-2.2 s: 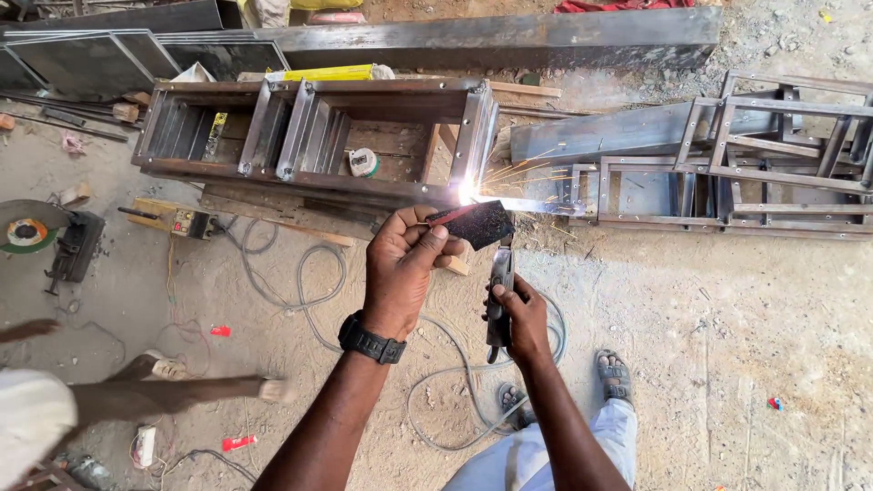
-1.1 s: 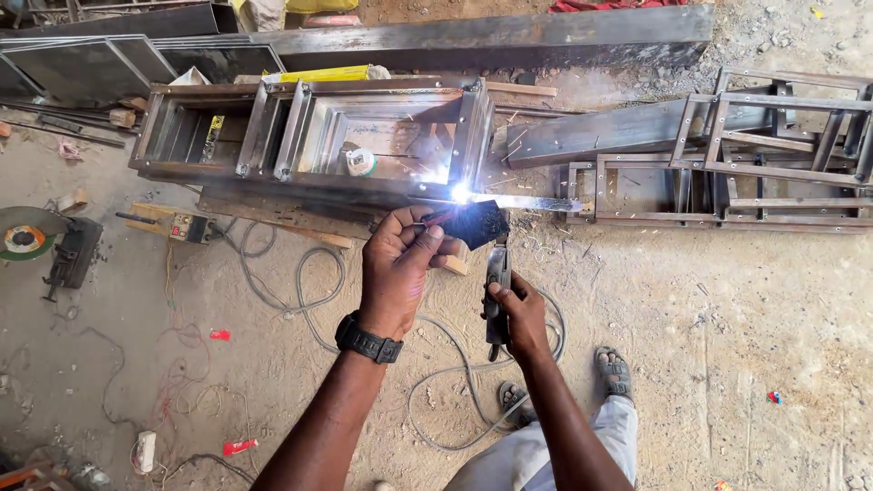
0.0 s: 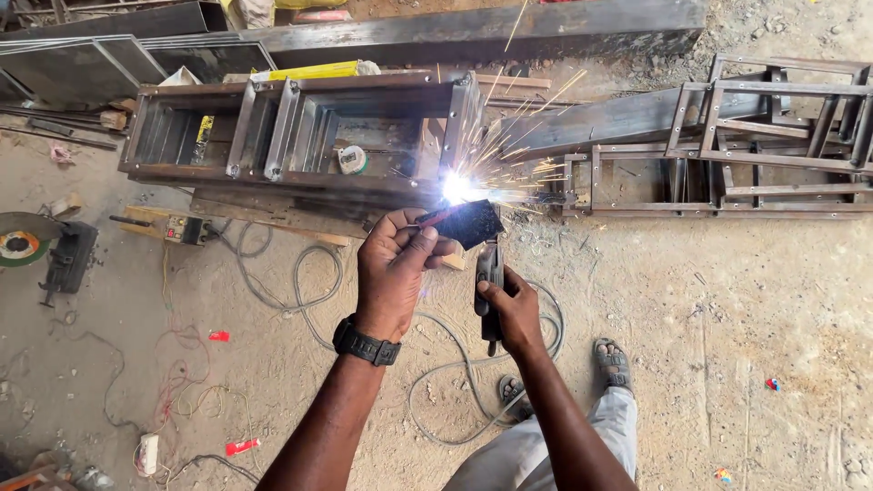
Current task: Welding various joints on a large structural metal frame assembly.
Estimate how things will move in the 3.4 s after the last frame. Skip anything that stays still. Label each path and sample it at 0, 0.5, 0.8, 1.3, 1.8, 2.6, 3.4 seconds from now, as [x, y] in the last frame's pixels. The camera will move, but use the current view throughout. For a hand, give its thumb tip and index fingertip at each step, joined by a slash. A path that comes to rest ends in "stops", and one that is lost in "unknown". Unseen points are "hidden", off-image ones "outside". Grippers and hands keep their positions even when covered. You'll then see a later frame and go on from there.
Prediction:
dark welding glass: [465, 224] [464, 223] [464, 223] [447, 216] [394, 195] [473, 226] [467, 226]
black electrode holder: [490, 288] [489, 286] [488, 283] [503, 270] [494, 266] [491, 271] [499, 281]
short welding rod stub: hidden hidden hidden [495, 193] [480, 203] hidden hidden
left hand: [430, 231]/[425, 217] [431, 229]/[427, 217] [430, 231]/[425, 219] [415, 226]/[407, 213] [373, 219]/[363, 211] [437, 232]/[434, 221] [432, 229]/[426, 213]
right hand: [482, 285]/[481, 276] [477, 288]/[487, 267] [477, 288]/[484, 273] [481, 290]/[511, 260] [459, 293]/[509, 258] [457, 293]/[506, 259] [480, 281]/[488, 271]

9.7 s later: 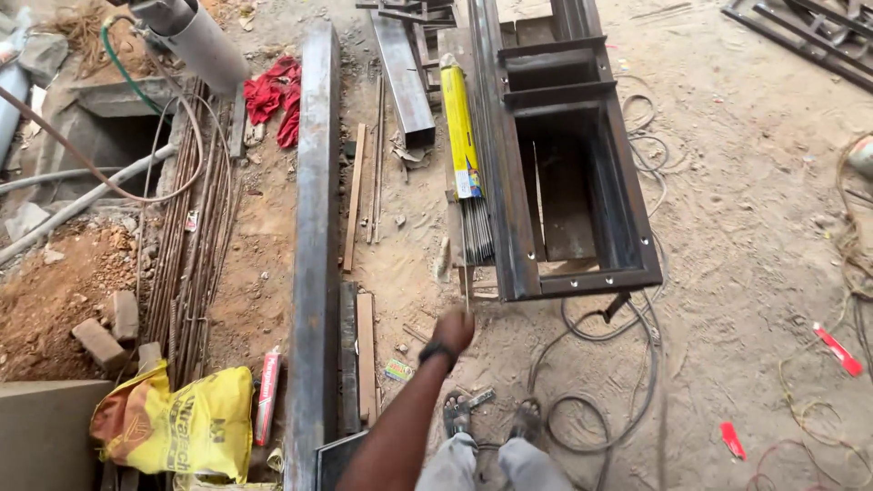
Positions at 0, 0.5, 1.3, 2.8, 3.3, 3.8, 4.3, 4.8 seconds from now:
dark welding glass: hidden hidden outside [731, 365] [738, 363] [721, 353] stops
black electrode holder: hidden hidden [664, 480] [644, 339] stops
long welding rod: [467, 291] [408, 442] [437, 464] [619, 317] [625, 317] [616, 315] stops
left hand: [470, 312]/[466, 322] [422, 478]/[430, 471] [480, 476]/[487, 459] [672, 352]/[672, 351] [684, 357]/[686, 353] [669, 345]/[672, 341] stops

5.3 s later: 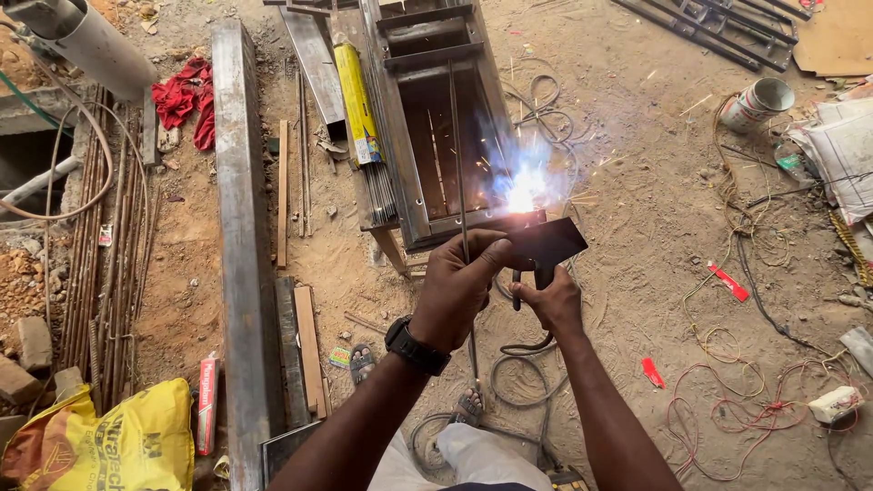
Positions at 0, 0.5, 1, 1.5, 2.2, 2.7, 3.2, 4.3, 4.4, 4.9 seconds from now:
dark welding glass: [546, 244] [547, 244] [549, 249] [552, 249] [549, 250] [552, 253] [501, 226] [592, 271] [602, 310] [599, 319]
black electrode holder: [542, 276] [543, 276] [544, 278] [546, 280] [544, 281] [542, 285] [542, 295] [539, 318] [528, 330] [527, 330]
long welding rod: [464, 226] [467, 226] [469, 229] [472, 230] [470, 229] [474, 230] [446, 302] [509, 270] [532, 257] [537, 263]
left hand: [505, 243]/[515, 241] [505, 244]/[514, 243] [509, 246]/[515, 245] [509, 247]/[515, 246] [507, 247]/[515, 246] [512, 251]/[523, 248] [470, 233]/[478, 234] [542, 271]/[543, 267] [555, 295]/[559, 288] [561, 310]/[563, 306]
right hand: [512, 287]/[545, 279] [512, 287]/[546, 279] [514, 288]/[545, 270] [513, 288]/[546, 269] [513, 291]/[546, 278] [511, 291]/[542, 272] [513, 305]/[530, 295] [510, 316]/[523, 317] [508, 316]/[520, 318] [502, 318]/[516, 321]

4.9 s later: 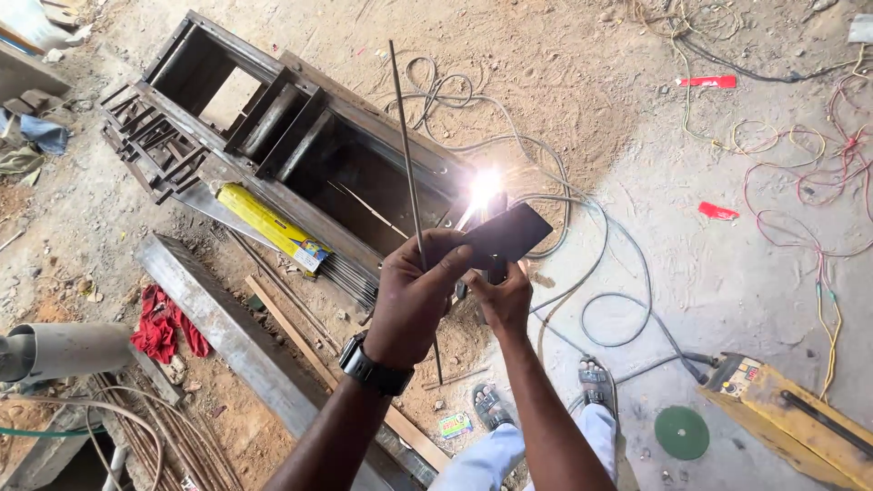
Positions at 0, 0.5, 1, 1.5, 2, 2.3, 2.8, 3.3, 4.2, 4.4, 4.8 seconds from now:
dark welding glass: [509, 235] [515, 232] [514, 232] [511, 234] [512, 234] [514, 232] [515, 231] [515, 229] [389, 319] [430, 392] [434, 392]
black electrode holder: [495, 266] [496, 266] [497, 269] [495, 270] [497, 269] [498, 269] [499, 269] [497, 267] [537, 293] [580, 308] [569, 320]
left hand: [465, 252]/[471, 244] [471, 246]/[476, 238] [471, 249]/[476, 244] [468, 252]/[473, 247] [469, 250]/[475, 246] [471, 249]/[477, 242] [474, 248]/[478, 242] [472, 248]/[477, 241] [355, 324]/[370, 325] [409, 375]/[409, 380] [475, 327]/[468, 324]
right hand: [462, 272]/[483, 262] [468, 272]/[483, 267] [469, 273]/[482, 265] [469, 276]/[480, 266] [470, 275]/[483, 265] [471, 274]/[482, 264] [472, 274]/[482, 263] [470, 273]/[482, 262] [526, 295]/[530, 293] [565, 321]/[570, 310] [589, 341]/[596, 292]

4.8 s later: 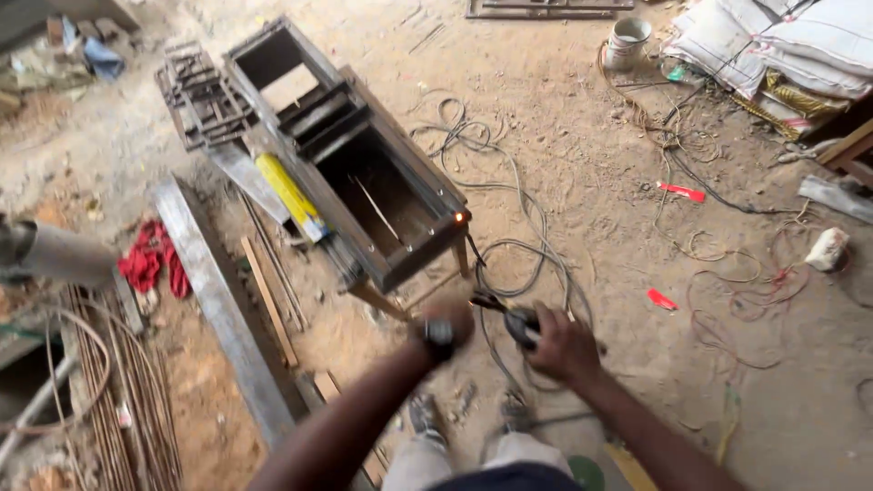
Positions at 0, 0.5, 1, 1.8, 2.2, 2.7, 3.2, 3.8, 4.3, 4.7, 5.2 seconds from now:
dark welding glass: [389, 345] [397, 334] [426, 367] hidden hidden [391, 257] [518, 277] [426, 234] [513, 281] stops
black electrode holder: [516, 319] [584, 309] [559, 334] [564, 342] [614, 375] [580, 336] [574, 332] [573, 359] [569, 356] [573, 361] [574, 363]
long welding rod: hidden hidden [455, 328] [434, 334] [475, 330] [496, 294] [518, 255] [513, 269] [521, 283] [526, 286] hidden
left hand: [437, 311]/[431, 310] [389, 326]/[370, 331] [405, 355]/[402, 362] [409, 332]/[406, 313] [345, 338]/[349, 339] [365, 292]/[364, 274] [475, 292]/[478, 277] [406, 265]/[405, 253] [472, 297]/[475, 277] stops
right hand: [528, 339]/[541, 300] [582, 344]/[593, 313] [570, 375]/[556, 335] [577, 388]/[565, 352] [637, 400]/[602, 379] [550, 379]/[579, 334] [542, 380]/[584, 329] [539, 403]/[579, 360] [537, 404]/[577, 356] [541, 405]/[579, 359] [542, 404]/[589, 353]

